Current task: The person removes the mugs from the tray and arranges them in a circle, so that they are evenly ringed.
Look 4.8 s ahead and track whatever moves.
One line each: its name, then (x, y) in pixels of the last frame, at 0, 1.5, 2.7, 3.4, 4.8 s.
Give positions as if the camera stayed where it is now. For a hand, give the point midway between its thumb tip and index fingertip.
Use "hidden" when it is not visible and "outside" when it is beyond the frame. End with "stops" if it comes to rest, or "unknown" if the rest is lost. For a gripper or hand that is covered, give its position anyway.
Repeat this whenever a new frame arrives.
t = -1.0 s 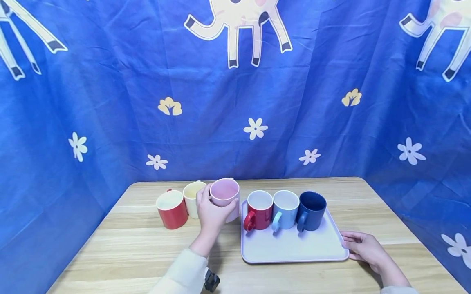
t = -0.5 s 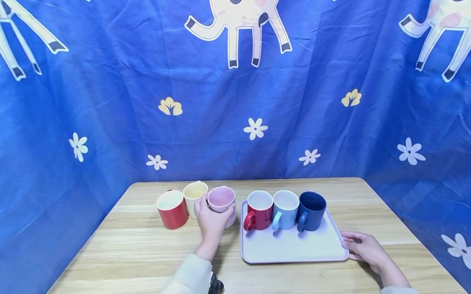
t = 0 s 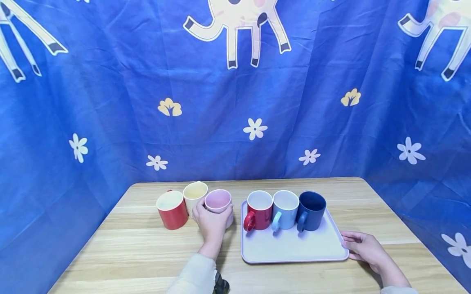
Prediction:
left hand: (206, 203) (204, 202) (209, 207) (233, 217) (238, 222)

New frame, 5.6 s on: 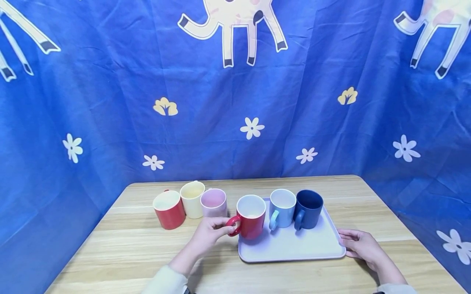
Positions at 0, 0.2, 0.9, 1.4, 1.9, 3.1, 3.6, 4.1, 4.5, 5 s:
glossy red mug: (250, 217) (246, 223) (216, 234) (192, 237) (176, 236) (161, 234) stops
left hand: (222, 227) (215, 232) (181, 242) (156, 243) (140, 242) (123, 242) unknown

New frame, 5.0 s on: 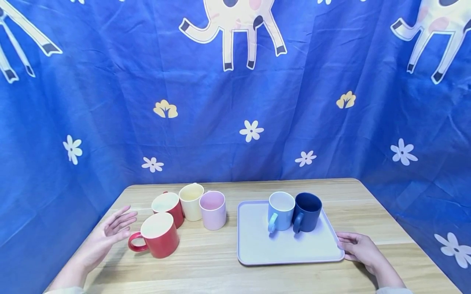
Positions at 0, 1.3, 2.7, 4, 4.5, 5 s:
light blue mug: (281, 212) (281, 212) (281, 212) (276, 210) (262, 211) (249, 220)
left hand: (117, 219) (200, 205) (261, 226) (256, 226) (239, 228) (221, 240)

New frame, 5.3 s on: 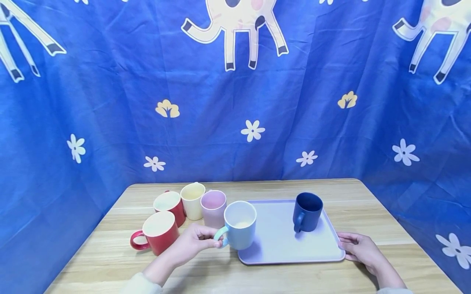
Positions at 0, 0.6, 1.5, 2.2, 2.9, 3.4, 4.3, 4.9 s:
light blue mug: (240, 225) (215, 236) (185, 248) (181, 249) stops
left hand: (209, 245) (179, 258) (146, 273) (144, 273) (144, 272) (144, 270) (132, 245) (171, 220)

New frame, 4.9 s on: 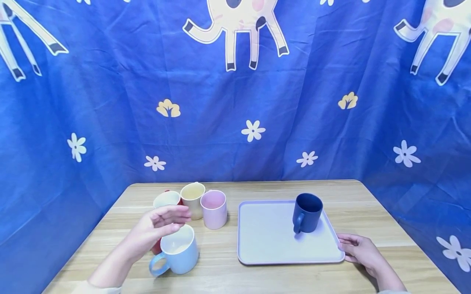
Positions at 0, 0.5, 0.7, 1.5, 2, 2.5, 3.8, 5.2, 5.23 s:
dark blue mug: (308, 213) (308, 213) (308, 213) (308, 213) (308, 213) (308, 212) (299, 209) (251, 210) (250, 211)
left hand: (170, 220) (217, 222) (232, 223) (272, 220) (284, 221) (290, 222) (281, 221) (233, 226) (232, 226)

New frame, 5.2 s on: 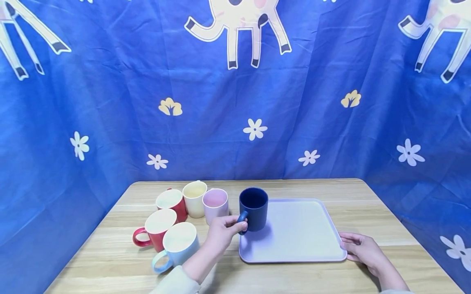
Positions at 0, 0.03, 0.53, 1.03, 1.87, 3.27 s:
dark blue mug: (253, 209) (252, 210) (236, 221) (228, 228) (218, 232) (212, 231)
left hand: (234, 224) (233, 225) (219, 238) (213, 246) (204, 250) (194, 248)

